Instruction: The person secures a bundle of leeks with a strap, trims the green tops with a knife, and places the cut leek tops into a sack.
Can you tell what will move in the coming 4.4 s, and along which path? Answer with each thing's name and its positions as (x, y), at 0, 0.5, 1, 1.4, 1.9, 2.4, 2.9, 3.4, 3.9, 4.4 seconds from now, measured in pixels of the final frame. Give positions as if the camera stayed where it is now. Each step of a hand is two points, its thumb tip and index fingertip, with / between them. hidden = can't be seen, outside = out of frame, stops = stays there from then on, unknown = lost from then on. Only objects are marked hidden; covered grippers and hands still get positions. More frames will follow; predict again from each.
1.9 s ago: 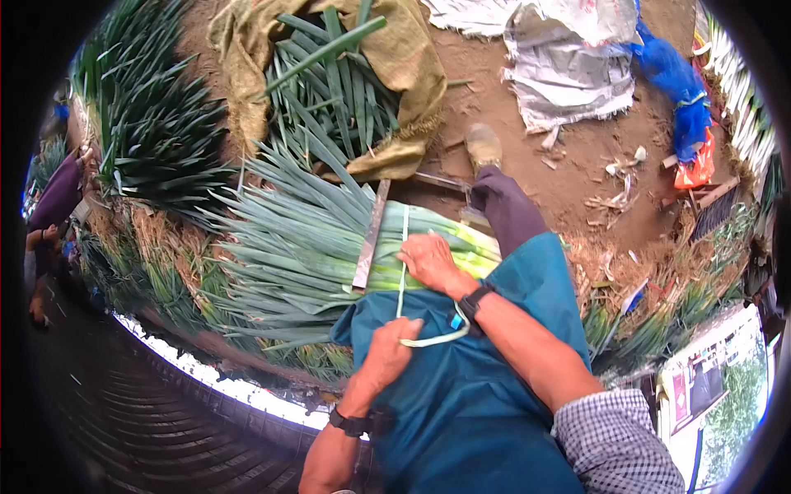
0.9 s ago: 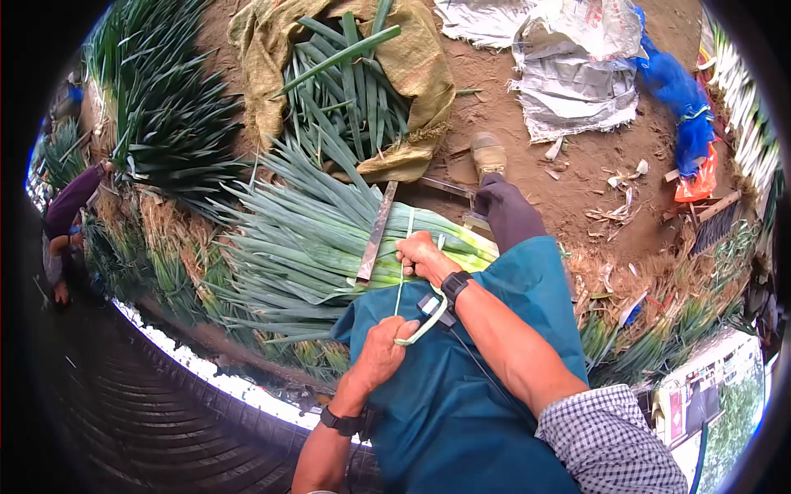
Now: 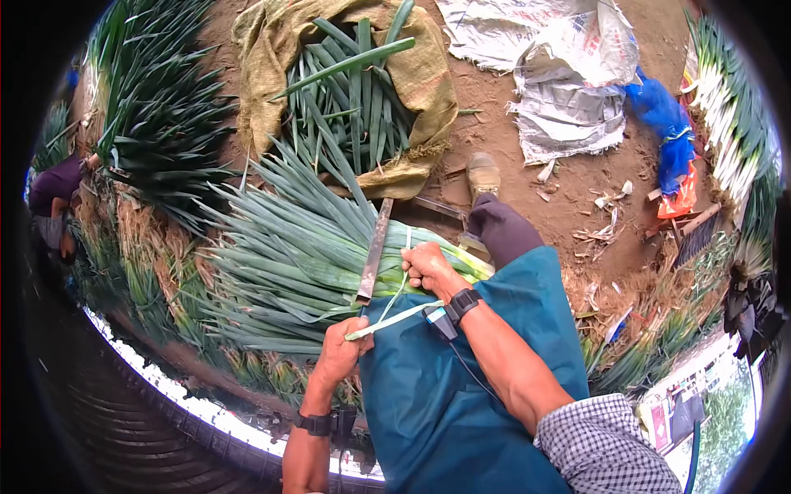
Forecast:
pale green tying strap: (393, 300) (390, 309) (442, 266) (416, 247) (431, 250) (415, 249) (417, 239) (408, 249) (427, 266) (432, 266)
left hand: (366, 321)/(364, 343) (361, 340)/(369, 358) (463, 229)/(452, 242) (414, 286)/(417, 272) (412, 280)/(410, 284) (396, 292)/(392, 292) (399, 281)/(394, 293) (405, 285)/(408, 288) (403, 281)/(404, 275) (398, 292)/(406, 282)
right hand: (402, 249)/(406, 259) (402, 249)/(409, 261) (403, 276)/(406, 275) (412, 270)/(407, 269) (425, 262)/(422, 275) (413, 257)/(417, 272) (525, 82)/(512, 80) (418, 282)/(405, 279) (411, 289)/(406, 293) (413, 287)/(398, 287)

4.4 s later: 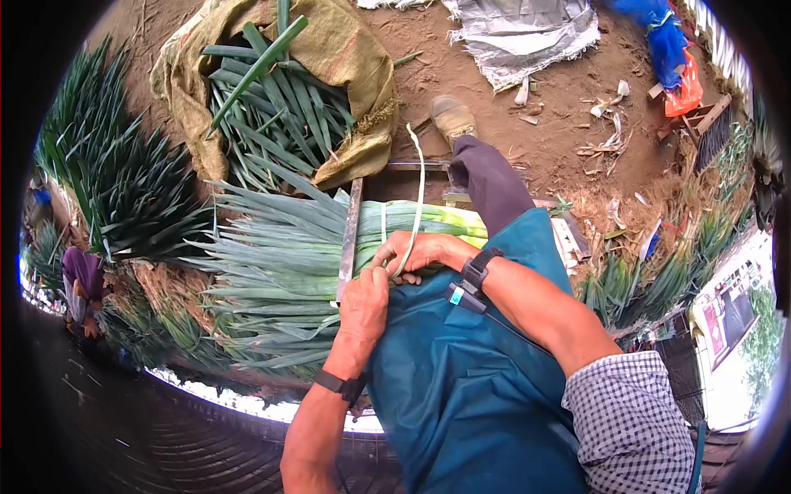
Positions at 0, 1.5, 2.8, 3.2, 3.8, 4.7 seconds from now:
pale green tying strap: (405, 247) (399, 236) (399, 267) (395, 256) (395, 258) (380, 247)
left hand: (377, 286)/(380, 274) (386, 276)/(383, 275) (380, 283)/(381, 280) (382, 286)/(383, 283) (383, 290)/(384, 289) (311, 289)/(284, 281)
right hand: (389, 277)/(377, 279) (400, 279)/(393, 274) (380, 253)/(379, 248) (372, 261)/(392, 254) (378, 247)/(384, 247) (345, 242)/(341, 243)

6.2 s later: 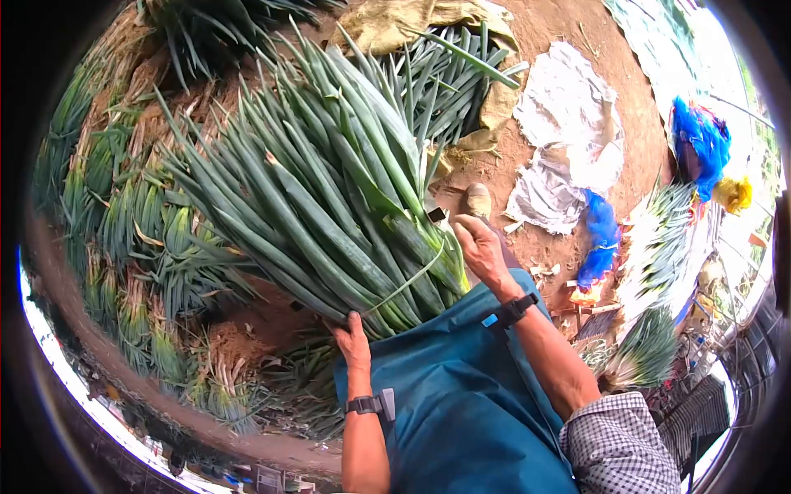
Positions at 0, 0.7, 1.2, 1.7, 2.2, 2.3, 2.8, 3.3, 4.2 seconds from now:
pale green tying strap: (408, 283) (408, 283) (419, 273) (424, 263) (401, 287) (382, 283) stops
left hand: (351, 312)/(327, 306) (357, 339)/(344, 331) (411, 297)/(408, 284) (417, 280)/(416, 284) (428, 314)/(427, 306) (403, 347)/(394, 336) (360, 309)/(315, 312) (360, 305)/(315, 311) (296, 350)/(297, 338)
right hand: (459, 229)/(456, 221) (454, 171)/(458, 188) (429, 210)/(438, 215) (447, 237)/(441, 230) (460, 248)/(456, 241) (468, 263)/(467, 255) (375, 288)/(388, 284) (351, 321)/(369, 314) (340, 305)/(365, 294)

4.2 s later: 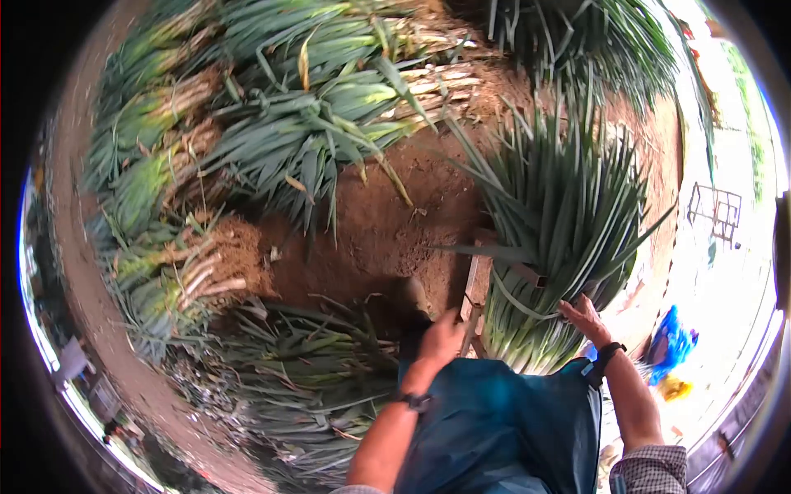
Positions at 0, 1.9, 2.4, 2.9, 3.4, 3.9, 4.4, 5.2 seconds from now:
left hand: (466, 322)/(457, 311) (392, 159)/(378, 152) (484, 286)/(468, 279) (576, 328)/(567, 322) (553, 394)/(549, 384) (572, 406)/(571, 398) (579, 434)/(580, 431) outside
right hand: (560, 304)/(570, 307) (272, 457)/(266, 458) (296, 454)/(282, 446) (262, 429)/(250, 417) (261, 448)/(258, 442) (312, 471)/(307, 464) (396, 492)/(396, 487) outside/(466, 492)

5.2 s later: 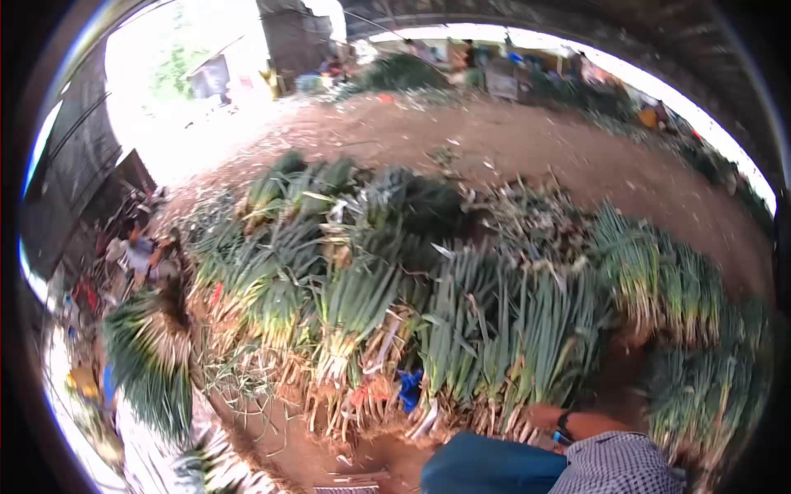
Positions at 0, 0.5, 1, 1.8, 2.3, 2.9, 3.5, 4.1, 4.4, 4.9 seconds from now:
long knife with red handle: (384, 346) (384, 346) (384, 346) (384, 346) (384, 346) (375, 356) (402, 357) (462, 359) (549, 375) (502, 385)
left hand: (415, 463)/(422, 469) (415, 424)/(421, 433) (383, 419)/(388, 428) (346, 477)/(345, 483) (342, 443)/(338, 443) (363, 390)/(358, 388) (316, 438)/(315, 432) (453, 439)/(440, 436) (495, 452)/(497, 424) (442, 420)/(431, 381)
right hand: (527, 421)/(529, 418) (535, 419)/(541, 429) (508, 439)/(508, 442) (528, 478)/(533, 478) outside outside outside (480, 446)/(473, 442) (494, 437)/(489, 438) (480, 461)/(471, 457)

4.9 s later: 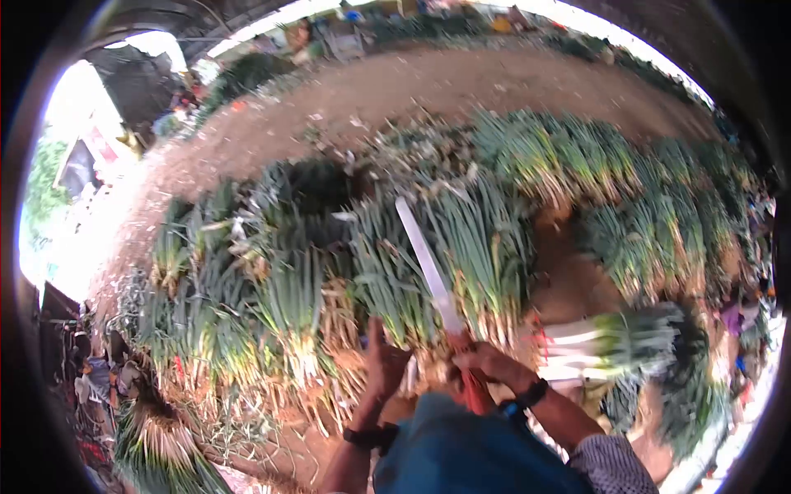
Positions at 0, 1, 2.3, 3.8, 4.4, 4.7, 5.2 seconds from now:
long knife with red handle: (438, 290) hidden (364, 266) (536, 269) (494, 315) (481, 315) (503, 316)

